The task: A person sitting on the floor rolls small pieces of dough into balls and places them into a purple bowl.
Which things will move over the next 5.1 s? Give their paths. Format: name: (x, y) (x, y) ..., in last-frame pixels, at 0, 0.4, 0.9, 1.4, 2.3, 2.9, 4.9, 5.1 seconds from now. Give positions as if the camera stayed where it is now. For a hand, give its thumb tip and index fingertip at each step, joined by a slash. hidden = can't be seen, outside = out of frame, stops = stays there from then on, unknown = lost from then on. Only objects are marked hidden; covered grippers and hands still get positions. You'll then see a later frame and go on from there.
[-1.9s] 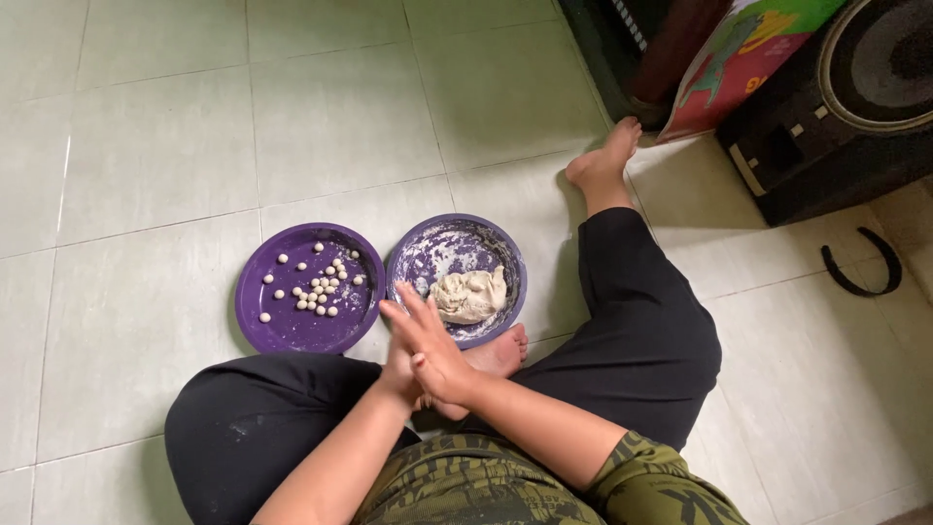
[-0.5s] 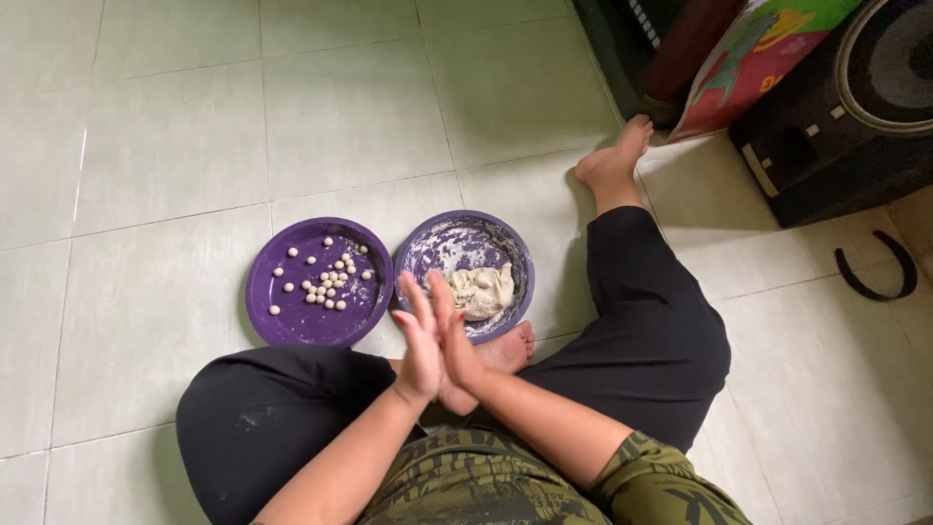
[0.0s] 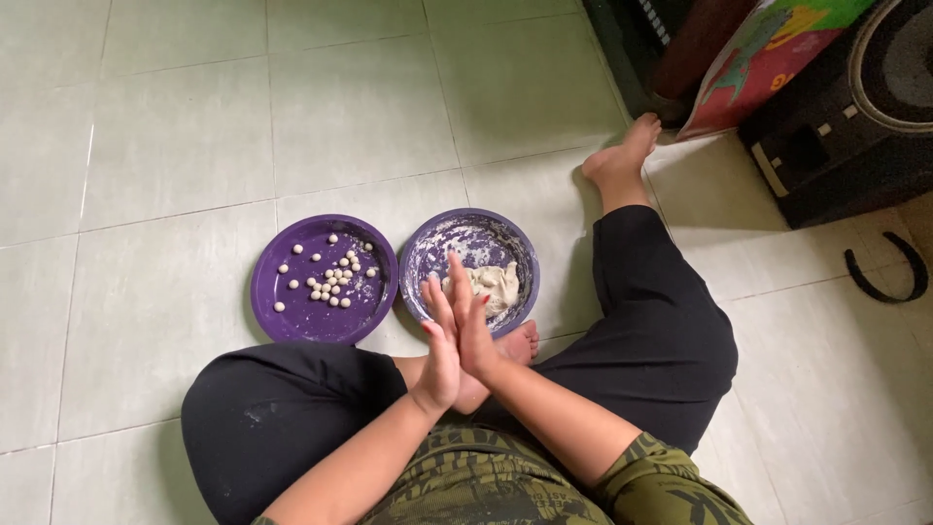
large lump of dough: (494, 287) (494, 287) (494, 287) (494, 287) (465, 291) (461, 293) (482, 286) (482, 286)
left hand: (404, 312)/(418, 270) (413, 310)/(430, 287) (420, 306)/(441, 295) (419, 306)/(444, 306) (367, 289)/(375, 299) (419, 313)/(421, 304) (423, 292)/(459, 281) (420, 294)/(452, 285)
right hand: (491, 295)/(460, 254) (489, 295)/(457, 250) (495, 299)/(458, 248) (482, 319)/(450, 264) (471, 280)/(475, 248) (469, 295)/(467, 286) (458, 332)/(424, 275) (455, 362)/(410, 295)

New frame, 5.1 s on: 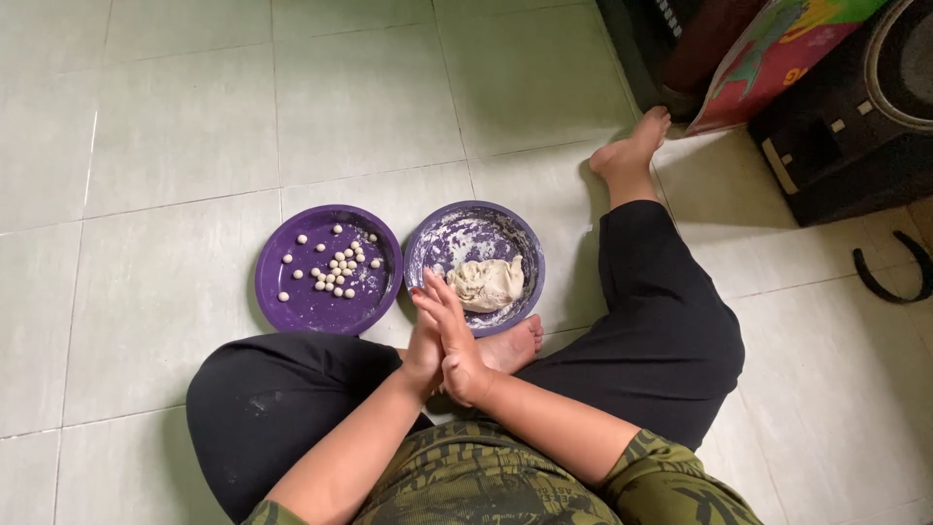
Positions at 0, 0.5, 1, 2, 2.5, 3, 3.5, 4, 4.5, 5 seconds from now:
left hand: (426, 290)/(458, 281) (419, 289)/(450, 273) (412, 292)/(441, 267) (411, 299)/(429, 268) (422, 301)/(434, 267) (409, 293)/(424, 259) (397, 291)/(409, 256) (400, 293)/(415, 258) (427, 301)/(450, 285) (425, 294)/(453, 295)
right hand: (461, 359)/(416, 291) (462, 345)/(413, 289) (452, 335)/(417, 283) (483, 305)/(451, 252) (493, 315)/(459, 251) (480, 328)/(443, 263) (477, 343)/(440, 272) (480, 347)/(443, 270) (478, 321)/(459, 253) (420, 308)/(419, 264)

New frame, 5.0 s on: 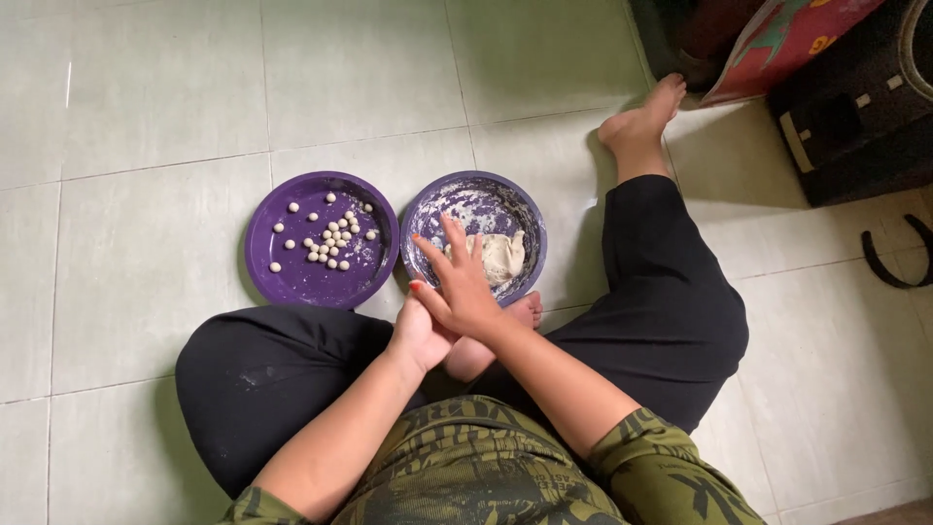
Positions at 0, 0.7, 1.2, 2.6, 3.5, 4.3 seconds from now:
large lump of dough: (500, 257) (471, 263) (468, 265) (472, 266) (489, 264) (492, 263)
left hand: (422, 268)/(451, 269) (328, 256)/(316, 250) (355, 262)/(353, 255) (417, 279)/(411, 263) (483, 295)/(485, 244) (495, 285)/(482, 246)
right hand: (416, 283)/(416, 236) (485, 277)/(498, 233) (498, 272)/(497, 247) (472, 274)/(483, 232) (476, 262)/(491, 254) (502, 240)/(513, 252)

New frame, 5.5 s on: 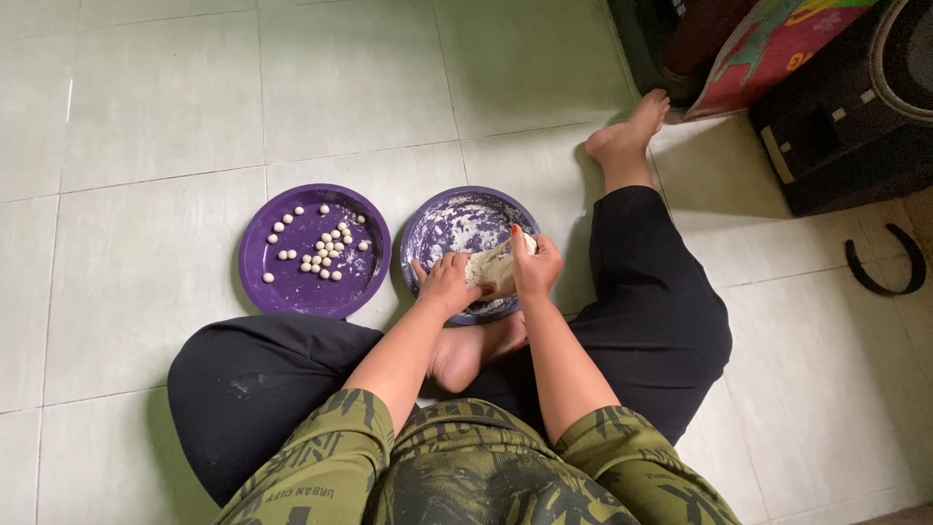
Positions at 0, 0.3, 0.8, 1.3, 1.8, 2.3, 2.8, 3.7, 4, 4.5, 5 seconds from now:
large lump of dough: (491, 270) (494, 268) (471, 264) (463, 257) (466, 269) (472, 259) (470, 286) (484, 287) (460, 285) stops
handful of dough: hidden hidden hidden hidden hidden hidden (490, 230) hidden hidden (442, 241) (409, 230)
left hand: (480, 285)/(470, 256) (482, 291)/(466, 262) (509, 287)/(480, 251) (500, 292)/(482, 273) (499, 306)/(481, 264) (476, 294)/(471, 262) (486, 288)/(464, 264) (468, 318)/(458, 280) (468, 306)/(463, 275) (459, 239)/(450, 225) (435, 213)/(430, 228)
right hand: (516, 228)/(522, 242) (506, 222)/(515, 234) (440, 255)/(461, 254) (440, 278)/(460, 218) (450, 248)/(461, 239) (527, 211)/(501, 225) (513, 204)/(490, 222) (430, 268)/(450, 276) (457, 256)/(464, 262) (511, 239)/(460, 234) (516, 222)/(481, 234)

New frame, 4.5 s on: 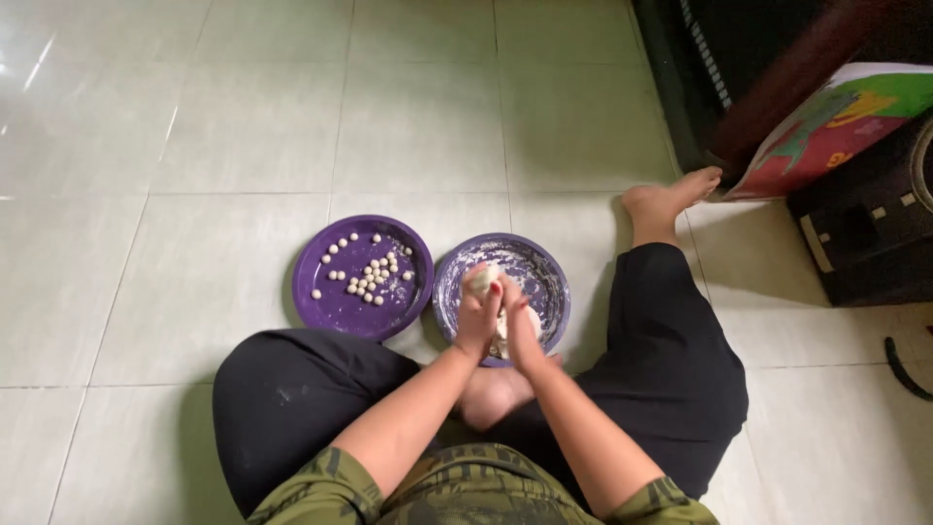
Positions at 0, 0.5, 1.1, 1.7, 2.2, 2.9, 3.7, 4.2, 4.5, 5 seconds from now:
handful of dough: (483, 280) (456, 265) (482, 278) (504, 293) (482, 289) (514, 288) (478, 301) (516, 291) (520, 292) (489, 312)
left hand: (501, 280)/(492, 267) (482, 253)/(475, 266) (499, 263)/(501, 278) (512, 286)/(509, 271) (506, 274)/(506, 291) (497, 305)/(506, 267) (484, 268)/(496, 308) (485, 294)/(494, 257) (488, 286)/(507, 256) (467, 265)/(498, 294)
right hand: (549, 287)/(499, 276) (555, 272)/(519, 279) (533, 263)/(487, 270) (572, 283)/(519, 240) (593, 279)/(558, 230) (513, 280)/(506, 295) (587, 286)/(541, 240) (532, 282)/(504, 277) (544, 281)/(505, 306) (549, 289)/(525, 252)

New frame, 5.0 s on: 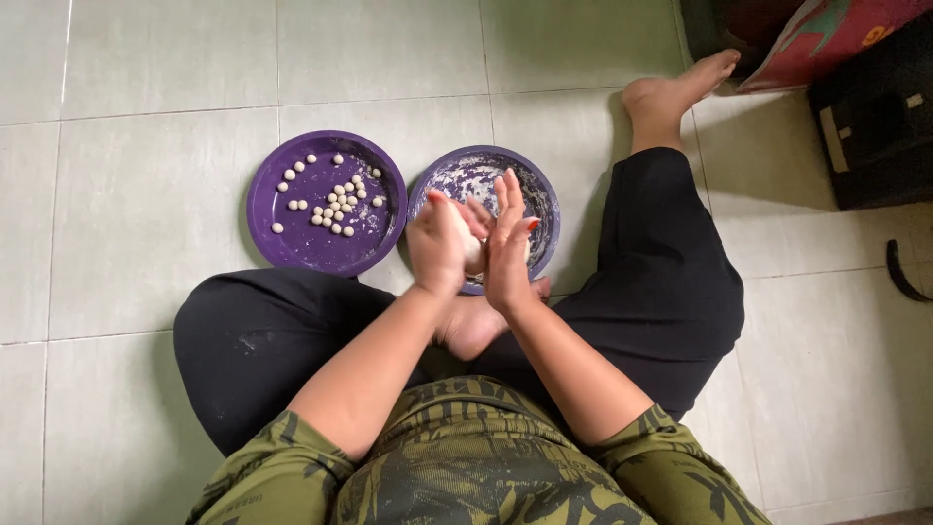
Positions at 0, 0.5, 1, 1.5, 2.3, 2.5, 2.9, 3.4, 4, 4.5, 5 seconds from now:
handful of dough: (468, 245) (463, 228) (476, 235) (464, 241) (465, 231) (456, 224) (461, 235) (463, 237) (483, 243) (470, 254) (465, 262)
left hand: (439, 192)/(477, 224) (478, 200)/(475, 216) (510, 236)/(491, 218) (490, 222)/(491, 246) (501, 228)/(497, 219) (484, 213)/(490, 223) (446, 197)/(481, 226) (510, 234)/(481, 238) (458, 198)/(506, 224) (484, 213)/(497, 216) (504, 230)/(511, 208)
right hand: (535, 216)/(508, 171) (441, 273)/(445, 214) (441, 256)/(452, 229) (441, 261)/(456, 221) (425, 276)/(442, 217) (424, 283)/(441, 218) (424, 290)/(439, 213) (441, 269)/(451, 243) (440, 275)/(447, 235) (482, 251)/(480, 194) (493, 243)/(492, 221)

